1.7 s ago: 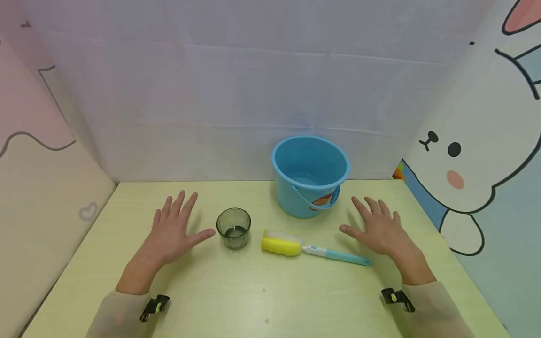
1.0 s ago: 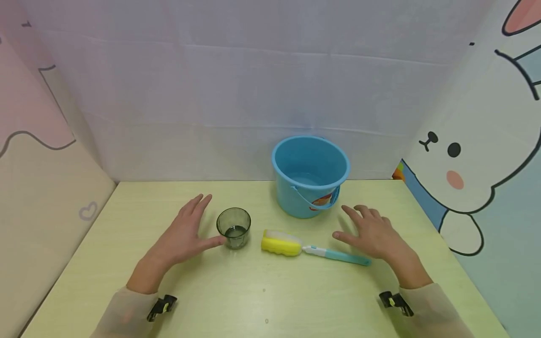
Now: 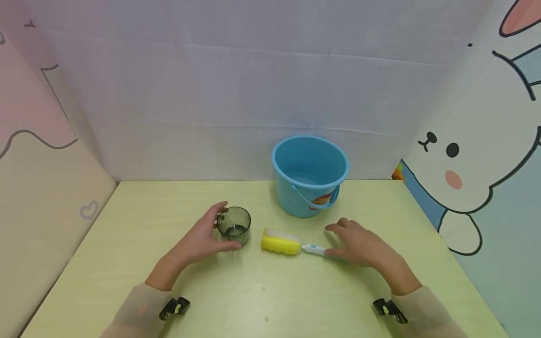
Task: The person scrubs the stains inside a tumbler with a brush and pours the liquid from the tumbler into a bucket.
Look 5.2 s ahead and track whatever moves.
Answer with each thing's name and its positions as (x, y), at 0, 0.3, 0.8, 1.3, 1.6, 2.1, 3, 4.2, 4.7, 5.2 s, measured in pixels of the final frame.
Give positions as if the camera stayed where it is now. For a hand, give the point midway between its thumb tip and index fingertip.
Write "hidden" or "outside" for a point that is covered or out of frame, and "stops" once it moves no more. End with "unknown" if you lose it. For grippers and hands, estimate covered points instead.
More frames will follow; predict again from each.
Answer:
smoky green glass tumbler: (234, 227) (234, 227) (234, 227) (235, 227) (235, 227) (235, 226) (244, 229) (260, 238) (266, 241) (267, 240)
yellow sponge brush with blue handle: (314, 249) (314, 249) (315, 248) (314, 248) (314, 245) (319, 236) (322, 222) (311, 212) (301, 212) (290, 211)
left hand: (233, 223) (234, 224) (234, 227) (234, 227) (234, 227) (235, 227) (244, 231) (260, 241) (265, 242) (266, 243)
right hand: (324, 242) (323, 251) (321, 255) (322, 255) (322, 250) (327, 242) (331, 228) (321, 213) (311, 212) (298, 211)

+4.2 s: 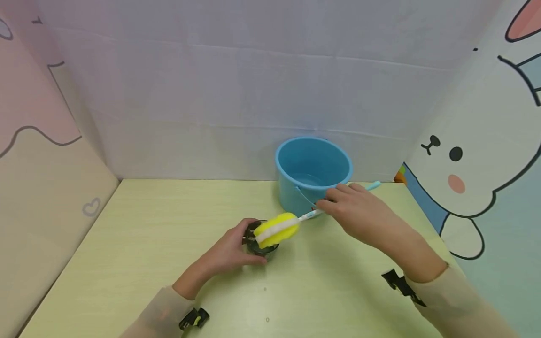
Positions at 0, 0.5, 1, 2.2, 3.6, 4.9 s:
yellow sponge brush with blue handle: (314, 213) (304, 213) (293, 212) (285, 215) (283, 216) (287, 211)
right hand: (324, 214) (314, 213) (301, 212) (292, 215) (290, 217) (294, 210)

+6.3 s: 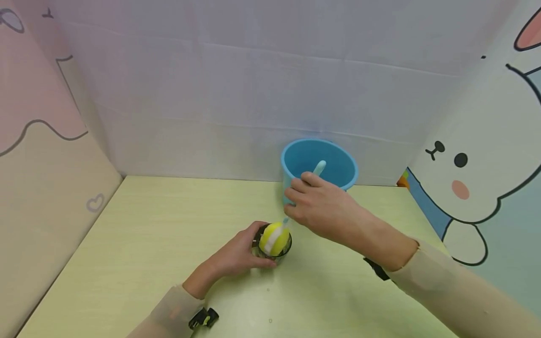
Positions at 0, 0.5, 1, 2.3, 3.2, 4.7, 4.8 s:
yellow sponge brush with blue handle: (291, 212) (291, 208) (296, 206) (301, 209) (297, 207) (313, 206) (314, 206)
right hand: (297, 212) (297, 208) (303, 206) (307, 212) (303, 205) (320, 207) (321, 207)

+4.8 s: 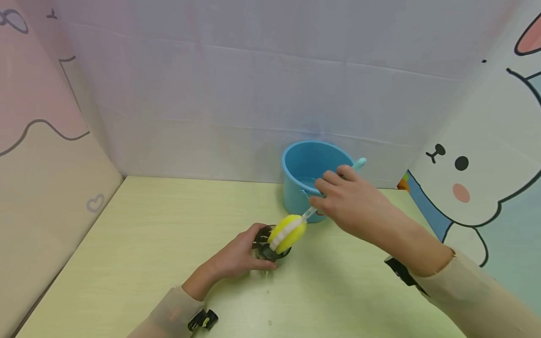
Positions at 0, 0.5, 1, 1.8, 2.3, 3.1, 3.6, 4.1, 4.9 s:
yellow sponge brush with blue handle: (314, 207) (315, 210) (312, 212) (307, 212) (313, 211) (324, 215) (331, 220) (336, 222) (346, 225)
right hand: (321, 209) (323, 210) (319, 213) (314, 210) (318, 212) (329, 216) (336, 223) (342, 225) (352, 229)

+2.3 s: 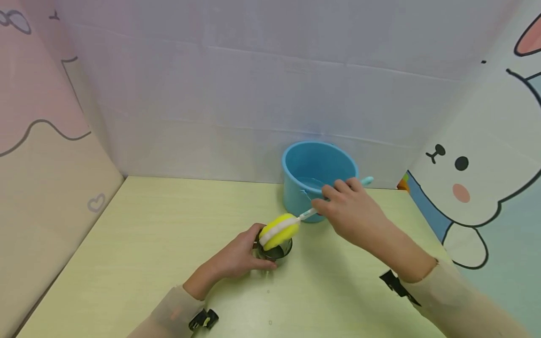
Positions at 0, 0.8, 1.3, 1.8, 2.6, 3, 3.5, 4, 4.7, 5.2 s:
yellow sponge brush with blue handle: (314, 211) (324, 215) (331, 220) (336, 222) (347, 224) (353, 226) (358, 229) (361, 235) (362, 241) (360, 245)
right hand: (318, 212) (329, 216) (336, 223) (342, 225) (352, 229) (358, 230) (363, 234) (366, 238) (367, 243) (365, 246)

